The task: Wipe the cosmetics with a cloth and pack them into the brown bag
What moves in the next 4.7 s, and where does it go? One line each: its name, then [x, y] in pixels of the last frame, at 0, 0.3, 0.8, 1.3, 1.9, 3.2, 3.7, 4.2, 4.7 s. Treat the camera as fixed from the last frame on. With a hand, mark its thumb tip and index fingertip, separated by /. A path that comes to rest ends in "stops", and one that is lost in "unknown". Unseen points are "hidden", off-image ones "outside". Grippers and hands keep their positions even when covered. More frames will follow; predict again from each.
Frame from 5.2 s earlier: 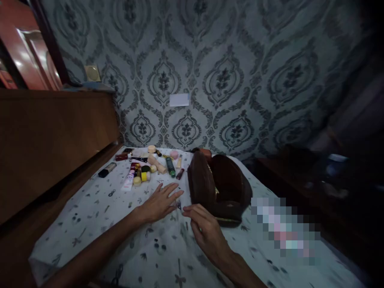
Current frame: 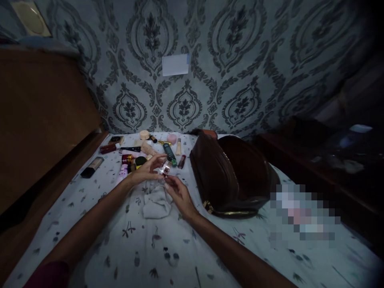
round pink compact: [165, 169] [166, 175] [170, 179] [172, 181] [168, 193] [179, 215] [177, 215] [177, 224] [177, 231]
white cloth: [157, 202] [157, 202] [158, 206] [155, 210] [145, 200] [161, 206] [158, 205] [157, 212] [152, 206]
left hand: [163, 179]/[167, 157] [170, 186]/[167, 160] [165, 195]/[162, 186] [158, 197]/[159, 199] [142, 186]/[141, 185] [176, 221]/[168, 189] [172, 218]/[166, 192] [165, 232]/[167, 199] [157, 206]/[158, 202]
right hand: [165, 185]/[164, 177] [167, 182]/[166, 178] [173, 180]/[169, 180] [175, 179]/[175, 178] [164, 199]/[167, 177] [170, 223]/[173, 191] [170, 224]/[173, 192] [171, 229]/[172, 201] [172, 236]/[172, 193]

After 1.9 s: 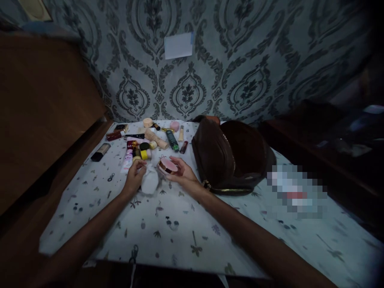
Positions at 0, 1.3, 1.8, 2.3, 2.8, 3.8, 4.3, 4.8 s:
round pink compact: [169, 166] [176, 182] [175, 182] [175, 189] [174, 190] [175, 192] [173, 192] [177, 193]
white cloth: [149, 179] [164, 183] [162, 183] [160, 188] [156, 183] [160, 189] [160, 184] [170, 192]
left hand: [146, 167]/[146, 166] [177, 193]/[170, 169] [173, 192]/[168, 172] [167, 204]/[169, 178] [160, 182]/[161, 180] [167, 192]/[170, 183] [166, 184]/[167, 182] [174, 195]/[182, 191]
right hand: [166, 176]/[169, 159] [171, 196]/[175, 171] [171, 197]/[175, 172] [172, 202]/[174, 180] [173, 207]/[174, 173] [173, 208]/[174, 171] [173, 207]/[175, 169] [172, 206]/[177, 167]

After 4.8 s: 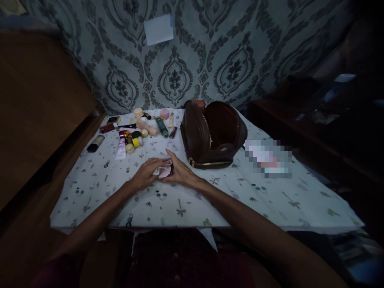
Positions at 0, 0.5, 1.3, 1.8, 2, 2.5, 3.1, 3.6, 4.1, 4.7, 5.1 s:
round pink compact: [166, 170] [163, 169] [164, 164] [156, 166] [157, 171] [157, 166] [162, 162] [164, 159] [167, 160] [171, 162] [163, 173]
white cloth: [160, 170] [154, 183] [154, 169] [149, 171] [149, 173] [150, 170] [155, 167] [154, 165] [154, 168] [155, 174] [154, 168]
left hand: [163, 171]/[169, 167] [156, 183]/[162, 185] [153, 159]/[159, 155] [152, 156]/[151, 160] [154, 157]/[152, 160] [154, 157]/[153, 162] [169, 174]/[160, 151] [161, 168]/[156, 155] [157, 171]/[157, 162] [161, 172]/[163, 171] [157, 161]/[157, 161]
right hand: [162, 181]/[166, 149] [162, 180]/[161, 156] [158, 175]/[159, 159] [156, 175]/[153, 162] [155, 184]/[152, 160] [160, 167]/[156, 156] [166, 155]/[161, 156] [161, 164]/[166, 149] unknown

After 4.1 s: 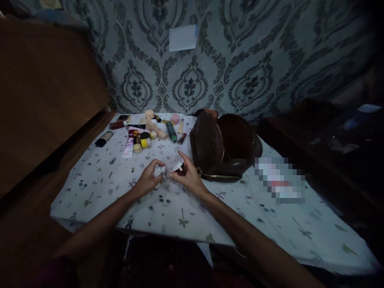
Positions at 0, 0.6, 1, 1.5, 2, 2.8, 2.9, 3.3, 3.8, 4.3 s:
round pink compact: [175, 166] [178, 168] [170, 179] [171, 168] [170, 167] [170, 166] [170, 164] [169, 166] [172, 165] [175, 158]
white cloth: [161, 172] [164, 178] [162, 172] [161, 173] [158, 176] [166, 167] [171, 166] [184, 164] [201, 157] [243, 155]
left hand: [163, 175]/[165, 167] [169, 177]/[171, 177] [167, 165]/[166, 166] [163, 167]/[170, 163] [161, 163]/[166, 163] [168, 171]/[164, 154] [169, 172]/[164, 154] [172, 173]/[169, 154] [178, 172]/[177, 155] [179, 172]/[185, 171]

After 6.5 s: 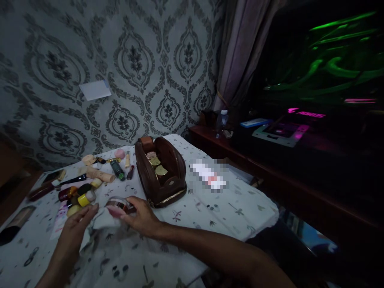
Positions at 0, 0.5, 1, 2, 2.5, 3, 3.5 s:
round pink compact: [119, 208] [117, 199] [146, 146] [158, 147] hidden hidden hidden
left hand: [95, 204]/[99, 208] [112, 215]/[112, 204] [109, 213]/[110, 204] [151, 181]/[152, 167] stops
right hand: [117, 215]/[122, 212] [122, 205]/[122, 199] [149, 150]/[154, 139] [158, 145]/[158, 141] [158, 151]/[157, 147] [155, 155]/[158, 151] [154, 155]/[156, 151]

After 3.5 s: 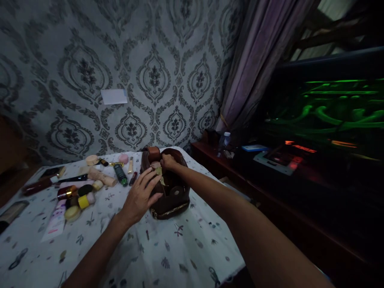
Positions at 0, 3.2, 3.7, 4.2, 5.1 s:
left hand: [159, 190]/[163, 176] [94, 197]/[95, 186] [62, 209]/[68, 201] [58, 201]/[63, 199] [61, 173]/[49, 173]
right hand: [160, 164]/[162, 161] [161, 193]/[158, 189] [99, 232]/[88, 220] [80, 251]/[80, 237] [80, 255]/[81, 237]

